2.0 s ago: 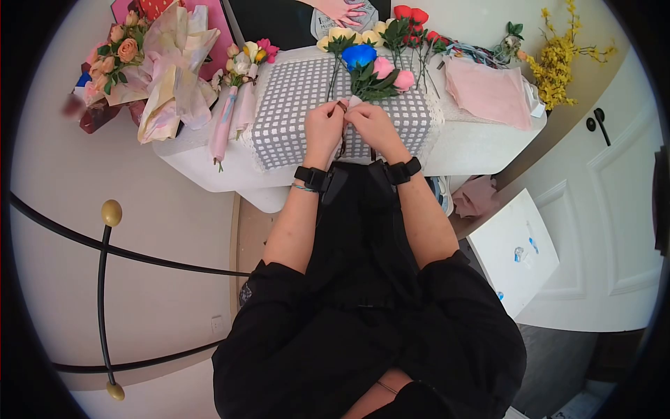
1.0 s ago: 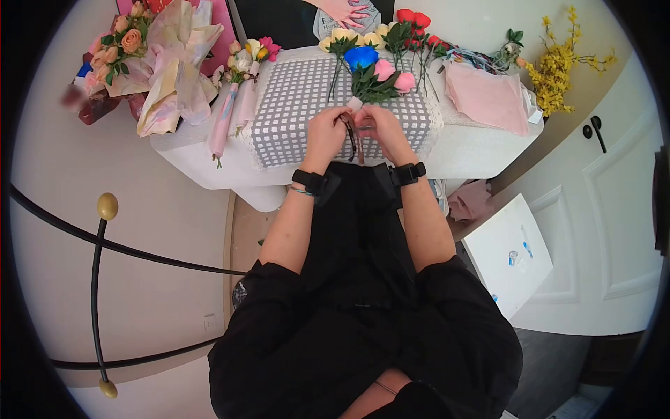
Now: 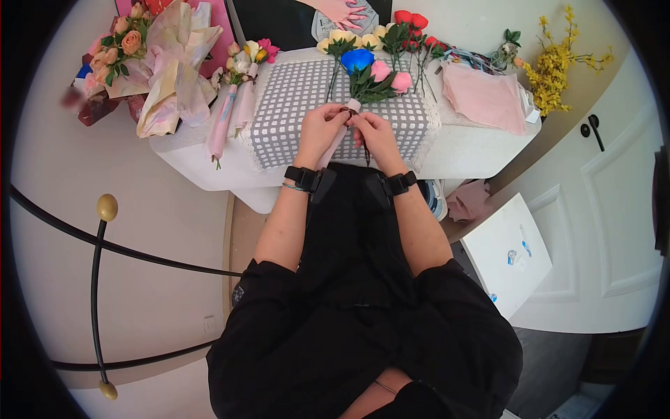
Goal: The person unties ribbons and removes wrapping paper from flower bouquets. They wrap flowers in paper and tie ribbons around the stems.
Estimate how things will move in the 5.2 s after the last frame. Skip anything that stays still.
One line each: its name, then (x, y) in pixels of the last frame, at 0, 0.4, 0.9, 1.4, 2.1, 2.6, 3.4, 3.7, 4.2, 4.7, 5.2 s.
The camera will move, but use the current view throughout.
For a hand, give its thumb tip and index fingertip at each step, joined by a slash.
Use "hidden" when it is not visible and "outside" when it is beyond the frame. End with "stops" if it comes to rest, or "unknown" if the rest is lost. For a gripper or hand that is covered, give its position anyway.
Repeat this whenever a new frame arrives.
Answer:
dark brown ribbon: (350, 114) (351, 117) (361, 118) (362, 121) (360, 120) (361, 127) (353, 124) stops
left hand: (345, 116)/(346, 110) (344, 115)/(345, 111) (354, 122)/(356, 118) (352, 117)/(352, 122) (354, 116)/(350, 120) (351, 107)/(349, 122) (348, 139)/(353, 123) (347, 126)/(344, 112) (344, 117)/(342, 107) (342, 125)/(352, 117) (345, 123)/(346, 120)
right hand: (355, 119)/(348, 125) (361, 118)/(352, 123) (369, 116)/(358, 126) (368, 123)/(360, 129) (354, 128)/(360, 131) (356, 127)/(354, 128) (360, 125)/(349, 125) (354, 129)/(349, 125) stops

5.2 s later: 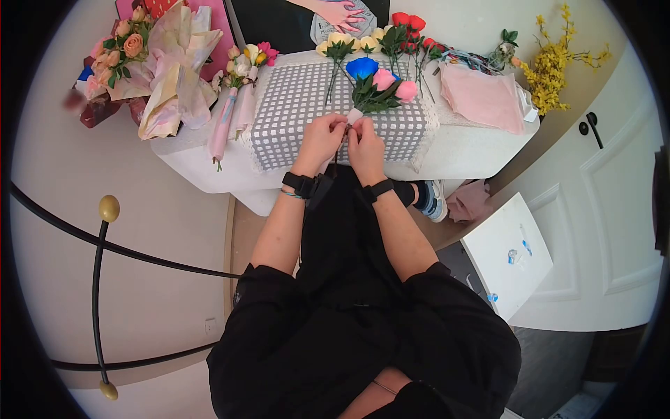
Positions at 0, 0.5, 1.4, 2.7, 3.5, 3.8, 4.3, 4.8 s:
blue and pink rose bouquet in pink wrap: (366, 100) (366, 100) (368, 102) (371, 104) (369, 105) (371, 107) (371, 109) (341, 121)
dark brown ribbon: (348, 128) (346, 131) (347, 132) (345, 132) (343, 132) (343, 134) (342, 133) (351, 156)
left hand: (344, 124)/(345, 121) (344, 121)/(343, 123) (336, 114)/(330, 116) (347, 117)/(340, 118) (345, 114)/(340, 116) (347, 111)/(342, 114) (329, 127)/(321, 125) (342, 159)/(342, 159)
right hand: (353, 129)/(356, 126) (348, 132)/(352, 129) (361, 149)/(359, 154) (338, 161)/(342, 166) (330, 170)/(329, 172) (330, 177)/(328, 183) (346, 163)/(345, 170) (349, 156)/(348, 163)

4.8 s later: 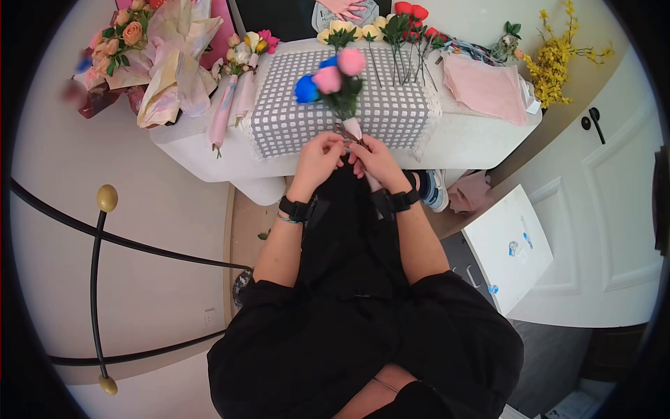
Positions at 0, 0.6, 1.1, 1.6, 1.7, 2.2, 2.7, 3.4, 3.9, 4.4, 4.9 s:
blue and pink rose bouquet in pink wrap: (343, 107) (369, 73) (373, 75) (376, 85) (376, 83) (378, 84) (377, 84) (377, 86) (380, 87) (385, 90) (387, 90)
dark brown ribbon: (353, 142) (344, 116) (354, 117) (368, 114) (368, 114) (371, 115) (374, 113) (364, 117) (368, 119) (368, 119) (374, 117)
left hand: (344, 145)/(344, 145) (343, 124)/(340, 121) (355, 122)/(355, 129) (347, 115)/(354, 123) (344, 113)/(351, 121) (353, 112)/(348, 118) (372, 117)/(359, 117) (349, 126)/(344, 121) (335, 127)/(329, 128) (330, 135)/(328, 133) (342, 168)/(349, 178)
right hand: (351, 142)/(350, 149) (349, 106)/(345, 110) (355, 94)/(367, 93) (386, 105)/(385, 103) (389, 111)/(388, 111) (393, 118)/(392, 119) (386, 117)/(387, 119) (389, 121)/(391, 120) (392, 118)/(394, 118) (394, 118)/(396, 112) (357, 158)/(353, 150)

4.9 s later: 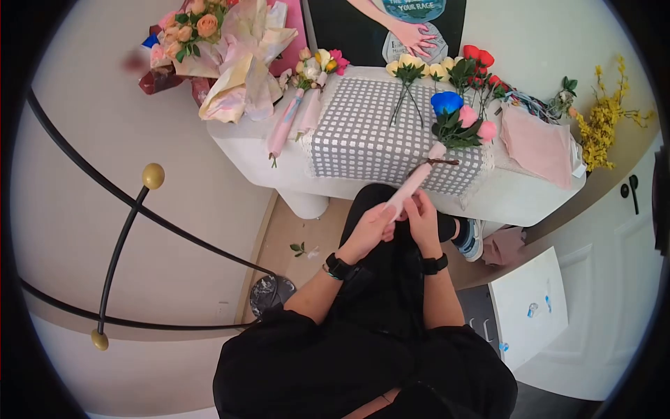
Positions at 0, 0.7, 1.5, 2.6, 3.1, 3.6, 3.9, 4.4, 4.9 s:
blue and pink rose bouquet in pink wrap: (448, 137) (418, 133) (384, 67) (339, 74) stops
dark brown ribbon: (431, 161) (389, 151) (360, 98) (334, 93) stops
pink wrapping paper sheet: (536, 145) (536, 145) (536, 145) (536, 145) (538, 144) (459, 129) (447, 138) (449, 143) (458, 150)
left hand: (392, 206)/(397, 216) (347, 176)/(354, 180) (340, 136)/(344, 141) (374, 117)/(368, 117) (375, 117)/(368, 118) (379, 115)/(369, 120) (389, 116)/(375, 116) (408, 110)/(395, 111) (421, 109)/(409, 107)
right hand: (407, 198)/(405, 189) (388, 214)/(385, 211) (381, 222)/(380, 219) (486, 180)/(483, 178) (520, 155)/(523, 151) (435, 158)/(436, 152) (422, 163)/(426, 153) (496, 174)/(494, 182) (492, 185)/(489, 196)

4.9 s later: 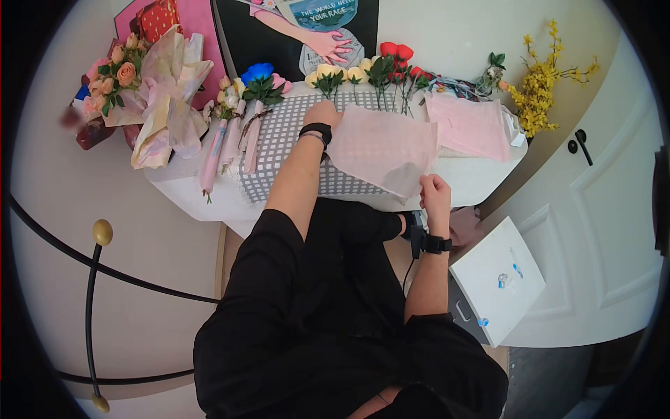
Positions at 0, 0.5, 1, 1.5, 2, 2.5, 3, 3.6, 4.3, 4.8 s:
pink wrapping paper sheet: (383, 149) (368, 154) (325, 143) (318, 144) (318, 144) (322, 143) (331, 146) (344, 170) (354, 172) (353, 175)
bunch of pale yellow roses: (329, 85) (319, 71) (375, 111) (353, 124) (353, 125) (390, 112) (414, 131) (435, 197) (436, 219) (422, 245)
left hand: (341, 116)/(329, 117) (313, 107)/(311, 111) (356, 145)/(352, 153) (356, 152)/(355, 162) (357, 152)/(355, 161) (369, 147)/(364, 153) (370, 165)/(365, 168) (360, 217)/(363, 215) (302, 218)/(302, 218) (360, 222)/(368, 207)
right hand: (424, 176)/(423, 188) (412, 184)/(408, 189) (379, 173)/(380, 176) outside unknown

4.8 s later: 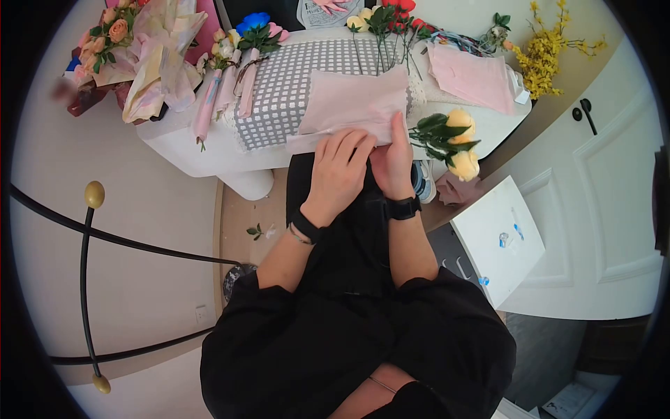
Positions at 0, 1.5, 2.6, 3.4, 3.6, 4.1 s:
pink wrapping paper sheet: (354, 109) (373, 132) (381, 132) (346, 143) (340, 122) (358, 111)
bunch of pale yellow roses: (439, 137) (456, 133) (453, 145) (444, 117) (445, 118) (446, 131)
left hand: (361, 157)/(370, 140) (299, 146)/(297, 144) (363, 144)/(373, 130) (315, 147)/(337, 147) (291, 141)/(293, 127) (338, 160)/(336, 147)
right hand: (402, 113)/(379, 110) (428, 115)/(410, 118) (407, 121)/(396, 126) stops

